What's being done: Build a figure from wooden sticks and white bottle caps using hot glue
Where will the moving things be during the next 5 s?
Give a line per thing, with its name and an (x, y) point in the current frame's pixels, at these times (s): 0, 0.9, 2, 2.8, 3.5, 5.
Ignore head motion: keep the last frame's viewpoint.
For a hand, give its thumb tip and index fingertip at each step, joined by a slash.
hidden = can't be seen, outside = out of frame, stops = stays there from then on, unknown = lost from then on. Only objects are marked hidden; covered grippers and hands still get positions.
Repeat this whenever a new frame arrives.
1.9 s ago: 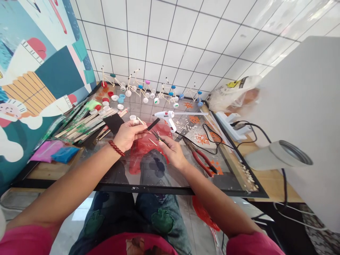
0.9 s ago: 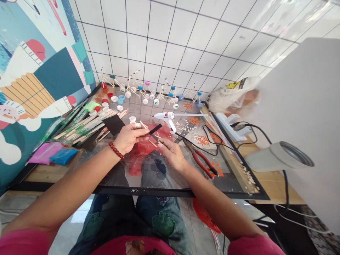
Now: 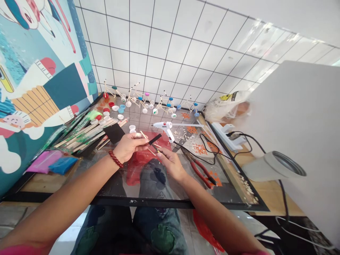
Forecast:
white hot glue gun: (165, 127) (165, 127) (165, 127) (166, 127) (168, 139) (168, 140)
yellow and black utility knife: (160, 151) (160, 151) (155, 166) (154, 169) stops
narrow black strip: (155, 139) (155, 140) (156, 147) stops
short wooden stick with black tip: (143, 135) (144, 136) (139, 132) (140, 132) (137, 130) (137, 129)
left hand: (152, 141)/(148, 140) (152, 142)/(147, 141) (144, 134)/(141, 133) (142, 131)/(140, 131) stops
right hand: (157, 153)/(152, 154) (156, 153)/(151, 152) (150, 166)/(149, 159) (164, 134)/(170, 130) (164, 145)/(162, 140) (164, 146)/(163, 139)

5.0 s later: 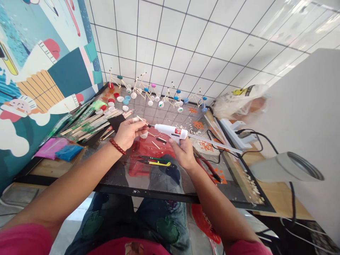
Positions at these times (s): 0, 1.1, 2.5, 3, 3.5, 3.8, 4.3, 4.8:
white hot glue gun: (174, 132) (181, 127) (170, 122) stops
short wooden stick with black tip: (142, 120) (136, 116) (147, 123) (151, 129) stops
short wooden stick: (156, 145) (156, 145) (156, 145) (161, 136) stops
left hand: (147, 122)/(145, 122) (141, 117)/(138, 116) (152, 124)/(149, 125) (155, 130)/(152, 130) (157, 133)/(153, 133) stops
right hand: (169, 139)/(168, 132) (175, 133)/(175, 130) (157, 146)/(157, 147) (163, 139)/(162, 141) stops

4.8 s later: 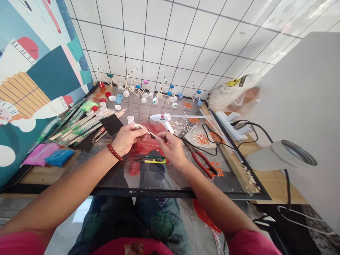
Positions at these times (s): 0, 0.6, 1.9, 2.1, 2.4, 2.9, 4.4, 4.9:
short wooden stick with black tip: (144, 130) (144, 129) (147, 131) (148, 134) (152, 136) (153, 130) (152, 133) (152, 134)
left hand: (150, 131)/(146, 131) (150, 130)/(145, 130) (154, 135)/(150, 134) (155, 138)/(152, 137) (156, 140)/(154, 138) (156, 135)/(152, 133) (156, 134)/(155, 134) (156, 135)/(155, 135)
right hand: (157, 138)/(155, 139) (156, 142)/(156, 142) (157, 139)/(154, 138) (159, 137)/(157, 138) (168, 132)/(160, 134) (149, 144)/(148, 137) (151, 149)/(156, 153) (152, 148)/(156, 152)

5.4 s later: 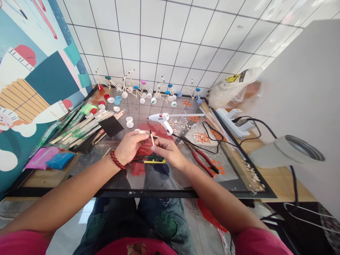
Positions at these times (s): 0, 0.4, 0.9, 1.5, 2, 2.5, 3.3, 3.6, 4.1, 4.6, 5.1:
short wooden stick with black tip: (149, 134) (150, 133) (149, 133) (147, 133) (147, 134) (148, 135) (154, 139) (152, 139) (153, 138) (152, 138) (151, 141)
left hand: (151, 136)/(152, 135) (149, 137)/(151, 132) (151, 135)/(151, 133) (151, 134)/(152, 132) (152, 135)/(152, 134) (153, 135)/(152, 136) (147, 129)/(144, 132) (155, 136)/(152, 136) (152, 135)/(150, 135) (152, 136)/(151, 137) (155, 138)/(153, 139)

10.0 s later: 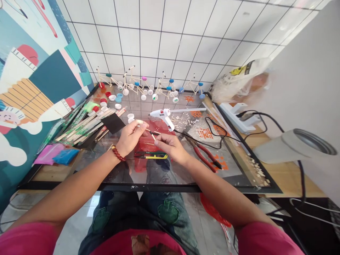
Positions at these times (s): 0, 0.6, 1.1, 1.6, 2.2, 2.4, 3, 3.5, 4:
short wooden stick with black tip: (152, 136) (153, 136) (153, 137) (152, 135) (152, 135) (152, 135) (152, 141) (150, 135) (129, 129)
short wooden stick: (154, 138) (154, 138) (154, 139) (154, 137) (154, 138) (154, 137) (151, 144) (149, 137) (128, 131)
left hand: (146, 125)/(145, 130) (143, 123)/(142, 131) (157, 140)/(153, 133) (157, 138)/(154, 133) (153, 131)/(150, 131) (152, 130)/(150, 130) (155, 141)/(149, 147) (151, 136)/(152, 134) (132, 130)/(134, 130)
right hand: (153, 141)/(157, 147) (153, 141)/(157, 147) (154, 141)/(158, 148) (153, 140)/(158, 146) (156, 138)/(158, 145) (154, 140)/(157, 144) (158, 135)/(156, 138) (158, 137)/(155, 140) (153, 141)/(154, 142)

